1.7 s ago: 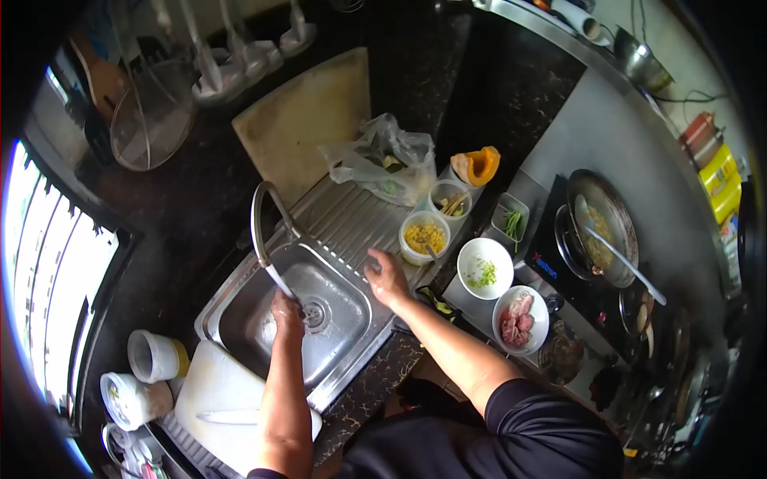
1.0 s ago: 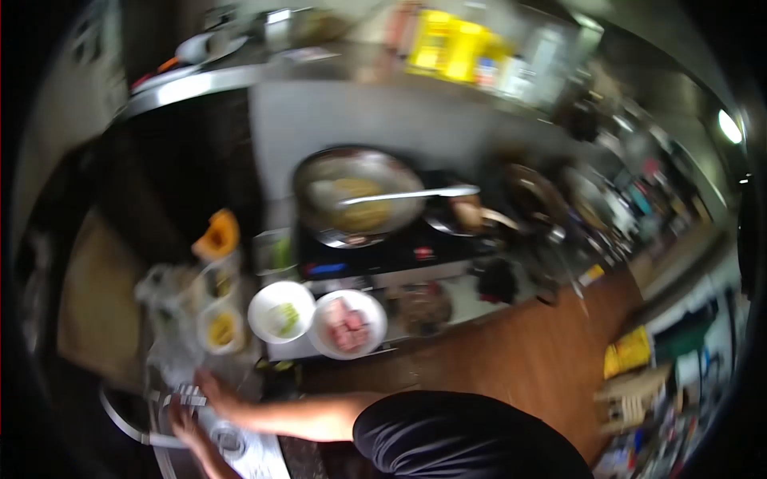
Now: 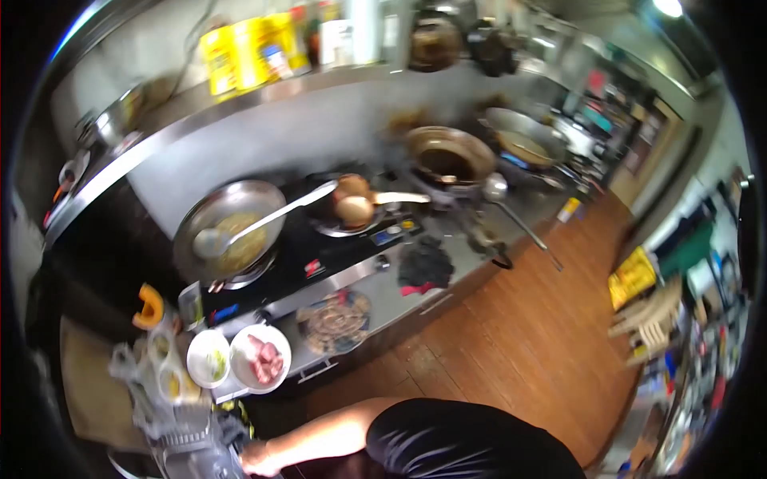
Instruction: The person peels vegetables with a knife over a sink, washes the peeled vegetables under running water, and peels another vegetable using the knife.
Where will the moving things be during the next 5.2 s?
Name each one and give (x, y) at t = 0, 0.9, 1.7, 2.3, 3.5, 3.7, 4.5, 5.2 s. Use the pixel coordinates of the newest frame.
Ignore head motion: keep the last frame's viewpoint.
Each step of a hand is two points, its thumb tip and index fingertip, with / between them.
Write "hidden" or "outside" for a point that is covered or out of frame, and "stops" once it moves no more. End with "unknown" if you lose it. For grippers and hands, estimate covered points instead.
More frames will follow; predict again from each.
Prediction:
green papaya half: hidden hidden (191, 458) outside outside stops
translucent plastic bag of vegetables: (141, 389) (153, 371) (148, 394) (144, 384) (140, 382) (140, 382) (140, 382) (134, 377)
left hand: (234, 478)/(226, 473) (148, 383)/(143, 379) (178, 463)/(176, 463) outside outside unknown
right hand: (248, 466)/(249, 464) (255, 447)/(246, 446) (145, 391)/(142, 380) (137, 378)/(137, 365) outside outside (143, 288)/(149, 287) (128, 292)/(131, 287)

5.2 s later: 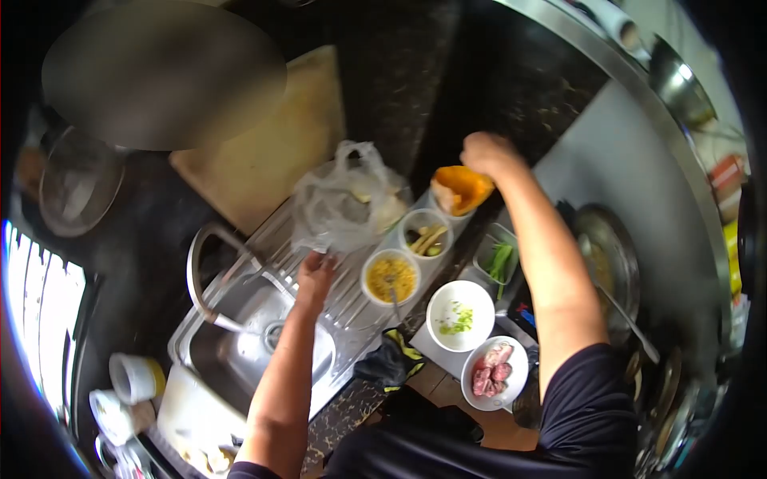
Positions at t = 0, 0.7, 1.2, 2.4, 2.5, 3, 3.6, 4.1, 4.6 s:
kitchen knife with black handle: (215, 438) (215, 438) (215, 438) (237, 446) (222, 415) (242, 369) (241, 427) (231, 449) (234, 438)
green papaya half: (221, 459) (221, 459) (219, 459) (234, 468) (236, 468) (232, 445) (225, 448) stops
translucent plastic bag of vegetables: (348, 204) (321, 228) stops
orange pumpkin piece: (460, 189) (435, 227) stops
left hand: (333, 258)/(331, 250) (263, 395)/(255, 390) (216, 470)/(201, 464) outside/(224, 476) outside/(227, 477) (226, 459)/(222, 451) (222, 459)/(210, 451) stops
right hand: (470, 157)/(474, 155) (255, 262)/(256, 252) (240, 434)/(228, 427) (267, 455)/(252, 450) (255, 434)/(242, 426) (273, 402)/(281, 395) (277, 445)/(256, 429) (281, 464)/(244, 461) (276, 452)/(242, 443)

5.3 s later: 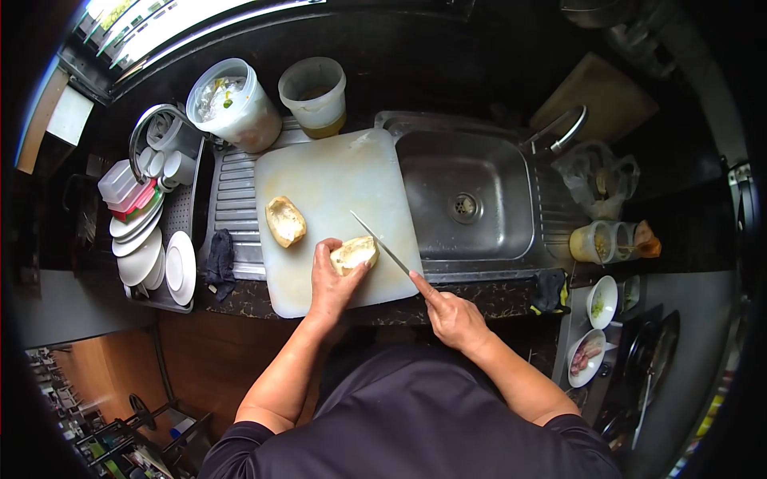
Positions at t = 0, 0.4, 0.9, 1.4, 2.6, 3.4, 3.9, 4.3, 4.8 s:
kitchen knife with black handle: (387, 250) (383, 251) (431, 235) (399, 224) (413, 216) (378, 211) (447, 227) (452, 225) (410, 262)
green papaya half: (285, 222) (285, 222) (285, 222) (342, 212) (349, 208) (362, 224) (359, 205) (373, 207) (378, 217)
green papaya half: (355, 255) (354, 255) (346, 265) (353, 280) stops
left hand: (365, 264)/(339, 246) (364, 262)/(339, 247) (351, 273)/(331, 254) (339, 222)/(335, 203) (344, 204)/(326, 184) (357, 224)/(349, 208) (365, 227)/(356, 203) (357, 195)/(375, 192) (353, 197)/(376, 197)
right hand: (431, 305)/(415, 270) (423, 303)/(409, 267) (459, 284)/(456, 253) (437, 282)/(423, 247) (439, 274)/(436, 236) (418, 269)/(399, 231) (458, 281)/(459, 260) (469, 283)/(470, 261) (454, 310)/(457, 282)

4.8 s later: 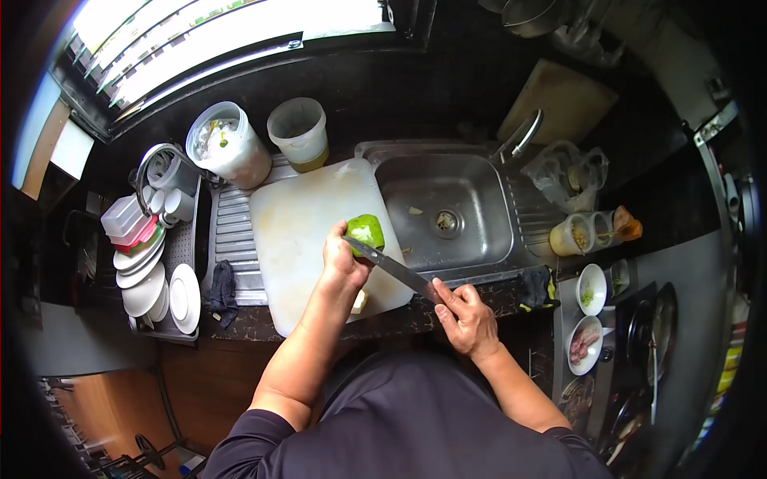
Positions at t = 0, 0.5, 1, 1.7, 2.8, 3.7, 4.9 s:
kitchen knife with black handle: (395, 269) (394, 268) (394, 256) (413, 254) (419, 233) (438, 202) (445, 211)
green papaya half: (364, 236) (365, 243) (384, 256) (404, 244) (418, 238) (432, 246) (436, 251)
left hand: (340, 220)/(360, 218) (328, 222)/(369, 222) (353, 237)/(379, 234) (382, 225)/(403, 224) (428, 248)/(425, 230) (437, 259)/(433, 227) (440, 264)/(439, 235)
right hand: (440, 308)/(439, 282) (435, 310)/(436, 284) (436, 296)/(436, 271) (449, 296)/(450, 273) (452, 272)/(452, 251) (453, 240)/(453, 227) (460, 246)/(460, 237)

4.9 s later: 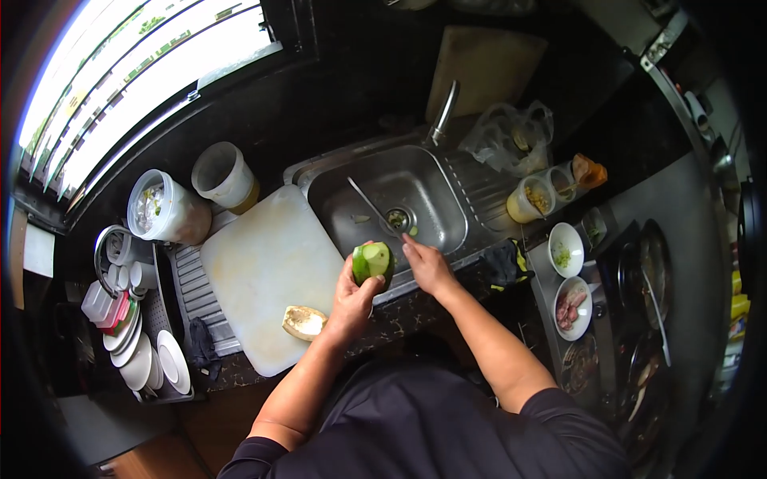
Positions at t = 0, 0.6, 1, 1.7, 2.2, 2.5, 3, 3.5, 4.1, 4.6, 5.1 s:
kitchen knife with black handle: (381, 216) (350, 263) (328, 247) (355, 220) (366, 224) (359, 258) (373, 246) (377, 207) (377, 222) (359, 239) (400, 215)
green papaya half: (373, 265) (346, 258) (327, 253) (362, 265) (367, 271) (359, 265) (357, 268) (363, 265) (373, 271) (358, 271) (336, 265)
left hand: (380, 277)/(373, 246) (341, 256)/(348, 246) (346, 259)/(331, 248) (355, 266)/(364, 254) (354, 270)/(369, 265) (351, 266)/(365, 256) (345, 271)/(359, 259) (356, 268)/(368, 251) (379, 285)/(377, 257) (363, 280)/(367, 261) (344, 278)/(335, 241)
right hand: (405, 248)/(405, 237) (403, 293)/(397, 269) (369, 271)/(365, 250) (397, 256)/(395, 236) (407, 259)/(405, 240) (407, 290)/(402, 267) (407, 278)/(402, 255) (414, 254)/(410, 241) (409, 258)/(408, 241) (401, 274)/(397, 253) (425, 252)/(416, 251)

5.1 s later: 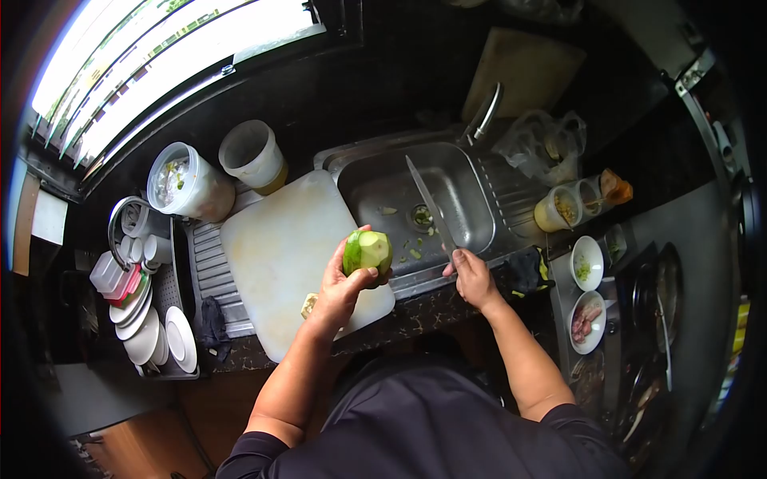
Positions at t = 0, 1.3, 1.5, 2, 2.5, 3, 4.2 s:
kitchen knife with black handle: (434, 212) (365, 233) (418, 205) (404, 213) (419, 214) (424, 219) (392, 226)
green papaya half: (368, 256) (376, 241) (390, 253) (394, 253) (401, 252) (403, 252) (378, 253)
left hand: (376, 271)/(369, 232) (389, 252)/(386, 250) (403, 269)/(396, 242) (406, 270)/(397, 236) (415, 266)/(406, 233) (415, 270)/(402, 227) (380, 258)/(371, 240)
right hand: (456, 252)/(445, 249) (401, 256)/(404, 241) (445, 233)/(445, 224) (441, 244)/(442, 231) (453, 247)/(449, 232) (459, 255)/(457, 242) (435, 268)/(430, 257)

